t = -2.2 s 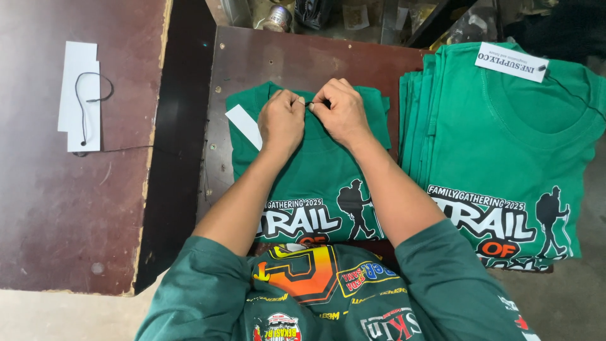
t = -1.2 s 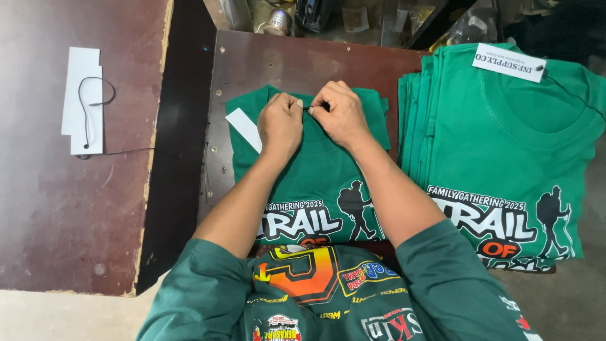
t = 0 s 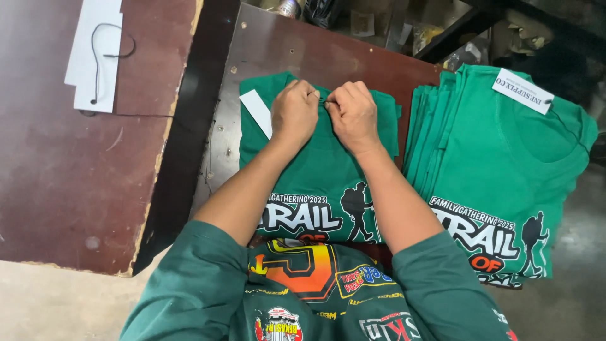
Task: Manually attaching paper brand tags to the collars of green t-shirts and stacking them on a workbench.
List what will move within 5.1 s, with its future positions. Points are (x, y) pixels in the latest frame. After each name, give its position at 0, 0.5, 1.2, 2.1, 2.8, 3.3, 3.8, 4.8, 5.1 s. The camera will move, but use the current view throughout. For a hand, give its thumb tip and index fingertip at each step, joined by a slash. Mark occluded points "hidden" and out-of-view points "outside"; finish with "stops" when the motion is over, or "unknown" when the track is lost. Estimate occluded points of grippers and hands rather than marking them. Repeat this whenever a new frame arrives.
left hand: (315, 93)/(311, 98) (317, 95)/(314, 99) (317, 93)/(313, 98) (319, 97)/(315, 101) (321, 96)/(316, 102) (321, 97)/(316, 102) (318, 95)/(322, 92) (316, 101)/(313, 100) (319, 99)/(315, 99)
right hand: (327, 102)/(331, 103) (327, 105)/(334, 104) (326, 100)/(330, 103) (322, 103)/(332, 103) (322, 103)/(331, 103) (331, 110)/(329, 97) (350, 103)/(340, 87) (337, 108)/(340, 105) (337, 107)/(341, 104)

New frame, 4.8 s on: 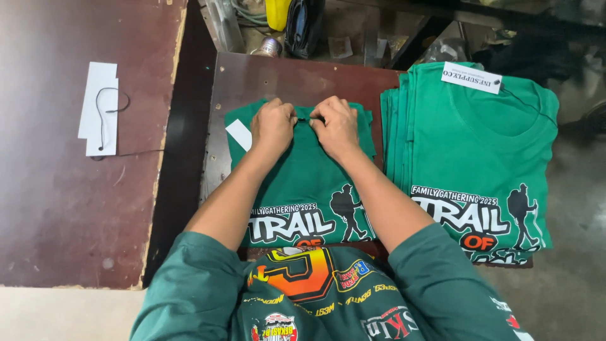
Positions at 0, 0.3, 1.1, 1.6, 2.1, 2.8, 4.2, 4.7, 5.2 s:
white paper tag with black string: (241, 135) (240, 136) (239, 137) (240, 136) (241, 135) (246, 138) (257, 133) (292, 135) (290, 135)
left hand: (294, 119)/(290, 119) (295, 117)/(291, 118) (296, 120)/(286, 123) (294, 115)/(287, 123) (297, 121)/(288, 121) (300, 120)/(293, 119) (299, 110)/(302, 105) (308, 109)/(302, 105) (305, 102)/(302, 100)
right hand: (311, 122)/(314, 118) (311, 121)/(314, 118) (312, 119)/(315, 117) (312, 119)/(315, 117) (306, 119)/(312, 119) (310, 114)/(313, 112) (391, 118)/(393, 122) (416, 135)/(412, 127) (406, 129)/(402, 125)

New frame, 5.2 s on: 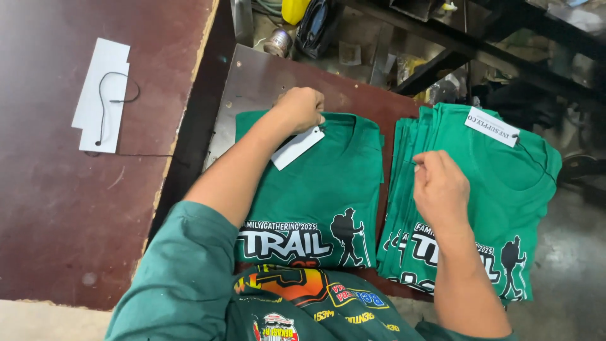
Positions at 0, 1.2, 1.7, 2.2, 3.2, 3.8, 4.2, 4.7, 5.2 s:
green printed t-shirt: (309, 191) (313, 193) (313, 193) (313, 193) (313, 193) (317, 170) (324, 187) (313, 190) (310, 182)
white paper tag with black string: (297, 148) (300, 150) (300, 150) (300, 150) (300, 150) (303, 147) (304, 147) (291, 137) (286, 131)
left hand: (321, 118)/(318, 115) (313, 257)/(323, 241) (312, 247)/(311, 240) (308, 247)/(316, 238) (320, 237)/(326, 194) (300, 190)/(296, 192) (332, 188)/(333, 193) (238, 190)/(235, 186) (265, 147)/(257, 133)
right hand: (420, 168)/(417, 164) (402, 184)/(401, 183) (397, 185)/(396, 184) (397, 187)/(394, 185) (342, 208)/(360, 180) (373, 228)/(374, 218) (326, 186)/(319, 197) (316, 179)/(306, 186) (357, 194)/(348, 196)

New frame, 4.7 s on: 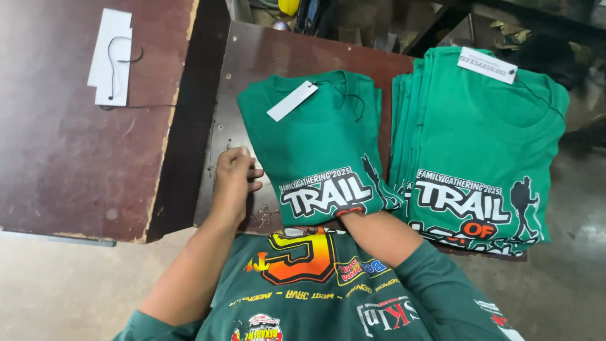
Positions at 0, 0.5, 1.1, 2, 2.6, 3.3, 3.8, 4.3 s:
green printed t-shirt: (317, 150) (315, 149) (311, 145) (316, 152) (309, 166) (293, 156) (295, 153) (320, 144)
white paper tag with black string: (292, 100) (288, 102) (284, 97) (286, 108) (298, 117) (274, 112) (273, 111) (294, 112)
left hand: (246, 151)/(244, 152) (270, 118)/(261, 106) (303, 196)/(316, 176) (324, 205)/(349, 181) (276, 211)/(305, 187) (291, 230)/(306, 205) (274, 233)/(294, 202) (286, 207)/(302, 194)
right hand: (319, 139)/(309, 143) (362, 157)/(353, 158) (359, 159)/(347, 157) (384, 161)/(370, 151) (399, 173)/(382, 158) (345, 131)/(369, 103) (345, 121)/(363, 103) (379, 96)/(387, 63)

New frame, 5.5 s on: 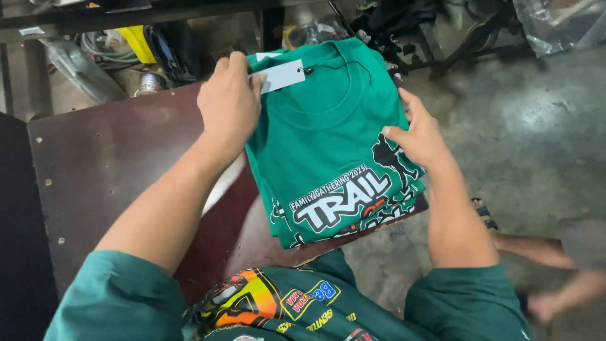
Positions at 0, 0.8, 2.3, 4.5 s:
white paper tag with black string: (278, 77) (300, 82) stops
left hand: (262, 76)/(242, 76) (322, 111)/(291, 66) (139, 269)/(110, 248) outside
right hand: (387, 129)/(399, 90) (349, 107)/(364, 68) (206, 244)/(193, 221) (268, 299)/(252, 285)

